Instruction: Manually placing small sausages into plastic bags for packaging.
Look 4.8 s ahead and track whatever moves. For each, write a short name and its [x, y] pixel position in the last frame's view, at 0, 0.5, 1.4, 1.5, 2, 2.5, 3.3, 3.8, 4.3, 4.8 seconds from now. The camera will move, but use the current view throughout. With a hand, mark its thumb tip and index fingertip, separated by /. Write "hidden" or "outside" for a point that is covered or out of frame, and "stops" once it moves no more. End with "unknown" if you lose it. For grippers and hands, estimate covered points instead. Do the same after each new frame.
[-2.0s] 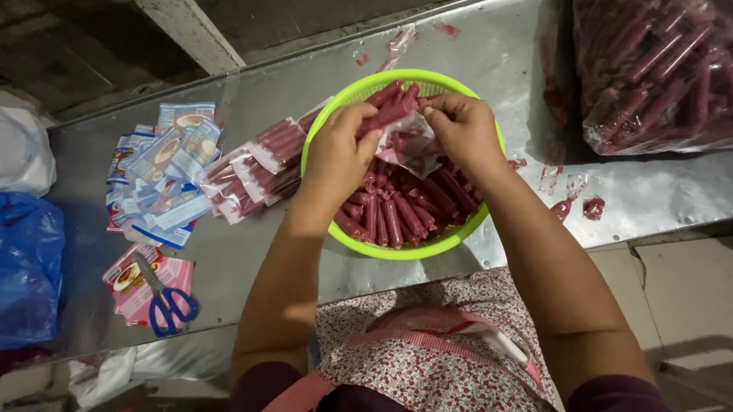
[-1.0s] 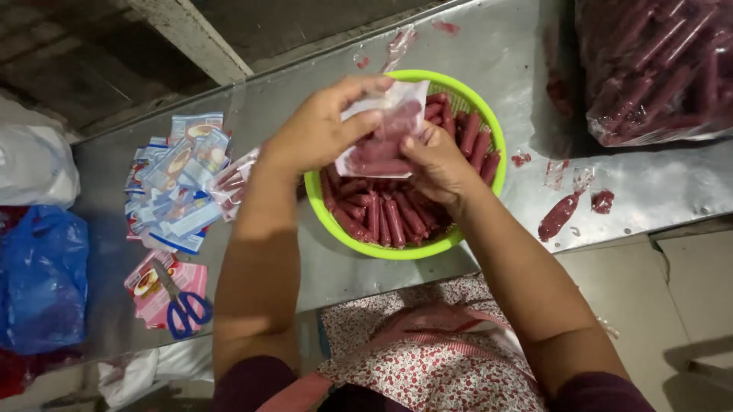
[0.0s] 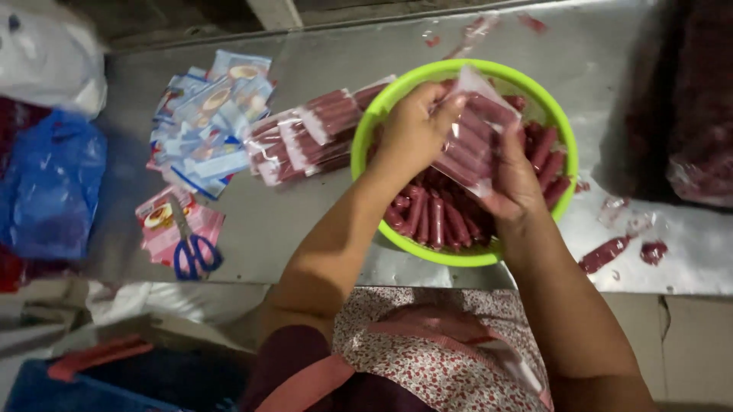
pink printed plastic pouch: [473, 132] [326, 60] [351, 94] stops
pink printed plastic pouch: [167, 220] [167, 220] [167, 220] [167, 220] [161, 216] [97, 182] [456, 127] [514, 119] [641, 154] [607, 162]
left hand: [463, 99]/[453, 98] [311, 40]/[320, 49] [150, 223]/[151, 241] [156, 224]/[145, 240] [146, 229]/[146, 229] [90, 204]/[93, 198] [383, 140]/[351, 108] [481, 117]/[490, 112] [477, 148]/[475, 87] [491, 138]/[502, 99]
right hand: [514, 121]/[459, 108] [512, 115]/[473, 113] [501, 125]/[474, 117] [502, 126]/[479, 117] [506, 126]/[489, 118] [493, 147]/[468, 140] [469, 128]/[475, 131] [564, 98]/[570, 108] [688, 142]/[697, 128] [640, 146]/[636, 135]

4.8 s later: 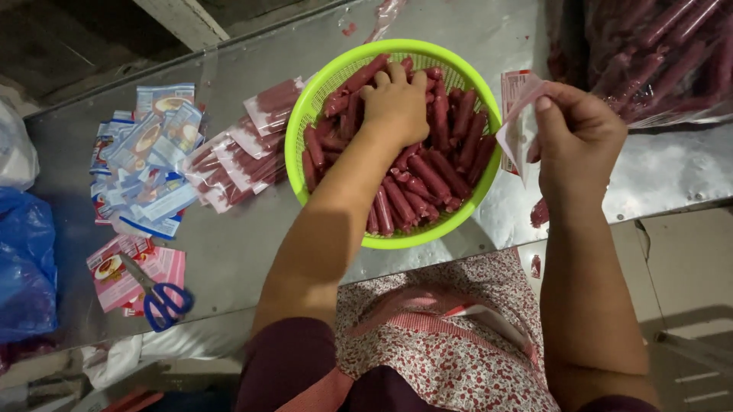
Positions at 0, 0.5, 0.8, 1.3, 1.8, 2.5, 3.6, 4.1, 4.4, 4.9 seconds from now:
pink printed plastic pouch: [520, 120] [498, 120] [446, 104] [405, 110] [392, 111] [423, 99] [390, 115] [369, 116] [378, 118] [391, 115]
handful of small red sausages: hidden [407, 99] [354, 105] [361, 139] [368, 120] hidden hidden hidden hidden hidden
left hand: [418, 118]/[419, 77] [399, 123]/[405, 82] [366, 130]/[360, 87] [366, 165]/[370, 114] [376, 125]/[376, 91] [357, 123]/[347, 96] [375, 107]/[387, 73] [345, 146]/[345, 95] [349, 129]/[343, 92] [357, 124]/[350, 112]
right hand: [543, 98]/[537, 88] [518, 90]/[513, 77] [455, 70]/[448, 55] [393, 91]/[385, 80] [378, 83]/[370, 87] [438, 52]/[427, 56] [432, 125]/[390, 74] [374, 136]/[367, 102] [389, 118]/[380, 100] [403, 107]/[385, 96]

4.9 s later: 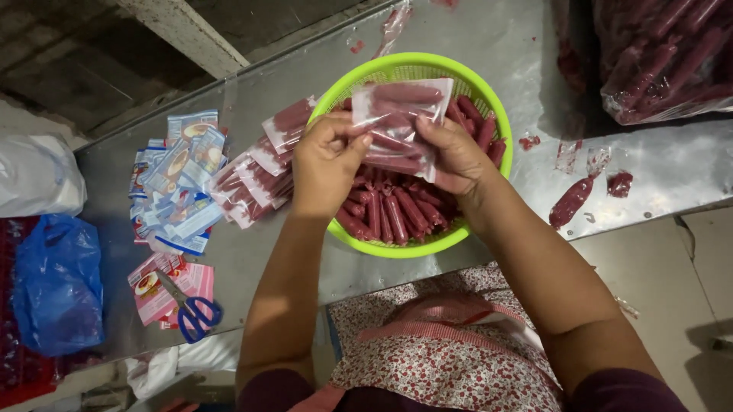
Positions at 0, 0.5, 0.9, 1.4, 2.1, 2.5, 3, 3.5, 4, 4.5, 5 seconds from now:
pink printed plastic pouch: [399, 126] [399, 129] [402, 134] [204, 112] [234, 179] stops
pink printed plastic pouch: [156, 290] [156, 290] [156, 290] [156, 290] [156, 290] [156, 290] [153, 285] [95, 277] [261, 165] [391, 97] [421, 130]
left hand: [368, 137]/[360, 126] [346, 121]/[332, 103] [388, 118]/[381, 123] [199, 106]/[209, 102] [187, 194]/[181, 194] [142, 303]/[136, 315] [153, 299]/[140, 316] [99, 295]/[96, 294] [308, 196]/[268, 184] [332, 161]/[311, 146] [417, 133]/[411, 133]
right hand: [410, 117]/[393, 108] [421, 106]/[388, 96] [416, 108]/[401, 116] [430, 102]/[403, 102] [426, 104]/[402, 104] [416, 112]/[398, 108] [432, 112]/[419, 104] [405, 136]/[385, 136] [308, 188]/[305, 198] [399, 108]/[398, 98] [400, 107]/[423, 110]

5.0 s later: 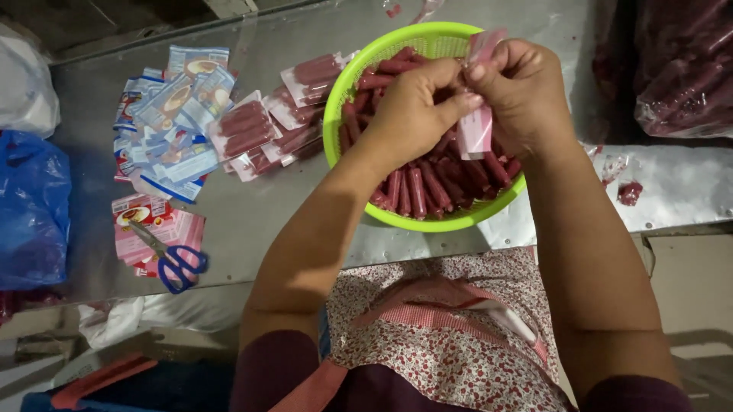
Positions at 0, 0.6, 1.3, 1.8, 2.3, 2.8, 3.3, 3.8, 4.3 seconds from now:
pink printed plastic pouch: [478, 101] [524, 94] [516, 97] [520, 90] [517, 92] [468, 100] [448, 109] [447, 105] [448, 111]
handful of small red sausages: hidden hidden hidden hidden [432, 100] [414, 80] [408, 89] [408, 118] [426, 112]
left hand: [479, 101]/[474, 99] [440, 138]/[419, 102] [425, 121]/[428, 96] [437, 145]/[434, 116] [431, 133]/[431, 104] [412, 125]/[424, 70] [435, 96]/[435, 67] [427, 133]/[432, 107] [433, 111]/[438, 103]
right hand: [467, 71]/[489, 78] [551, 63]/[555, 52] [557, 66]/[551, 53] [555, 64]/[549, 52] [549, 65]/[544, 53] [479, 66]/[473, 54] [452, 63]/[441, 63] [444, 66]/[434, 70] [453, 72]/[445, 70]

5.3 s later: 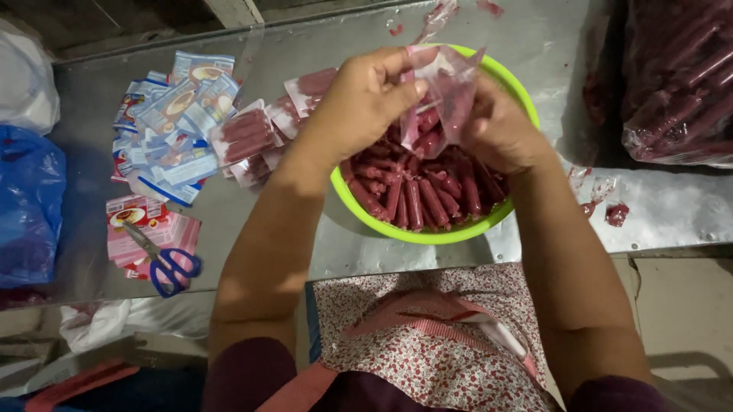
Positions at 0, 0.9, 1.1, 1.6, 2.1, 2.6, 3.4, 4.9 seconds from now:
pink printed plastic pouch: [440, 101] [430, 110] [439, 106] [435, 106] [422, 110] [254, 93] [262, 126] [262, 126]
pink printed plastic pouch: [134, 227] [134, 227] [134, 227] [134, 227] [134, 227] [134, 227] [134, 227] [166, 136]
left hand: [424, 92]/[436, 55] [424, 113]/[419, 76] [432, 124]/[424, 76] [405, 107]/[402, 112] [402, 81]/[378, 65] [221, 57]/[234, 71] [168, 196]/[166, 198] [177, 179]/[186, 188]
right hand: [472, 124]/[438, 62] [446, 101]/[429, 74] [449, 99]/[436, 70] [458, 97]/[421, 84] [457, 95]/[411, 85] [473, 86]/[435, 89] [460, 94]/[435, 94] [410, 129]/[383, 124]

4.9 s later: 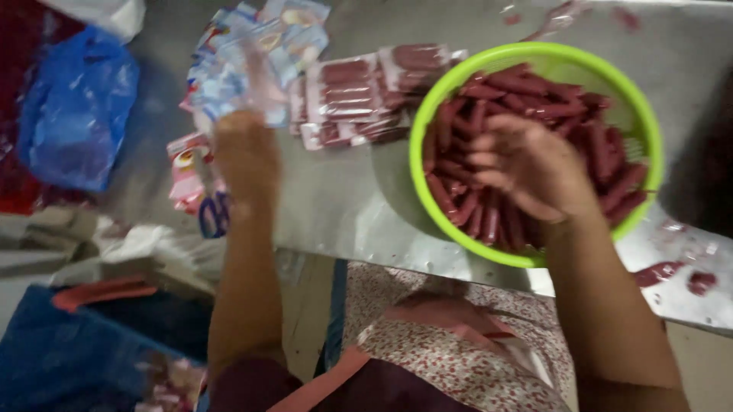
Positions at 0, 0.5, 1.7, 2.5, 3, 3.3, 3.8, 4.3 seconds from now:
pink printed plastic pouch: [261, 78] [493, 159] hidden [686, 102] [722, 154] outside [721, 166] [650, 124]
handful of small red sausages: hidden hidden hidden hidden hidden [569, 106] [571, 99] [527, 58]
left hand: [258, 124]/[261, 135] [476, 193]/[482, 177] [543, 133]/[540, 131] [656, 81]/[642, 90] [521, 115]/[588, 81] [533, 109]/[575, 90] [532, 104]/[557, 93] [547, 60]/[539, 29]
right hand: [529, 134]/[494, 121] [516, 157]/[511, 156] [576, 144]/[575, 101] [687, 79]/[701, 97] outside outside outside [679, 105]/[683, 86]

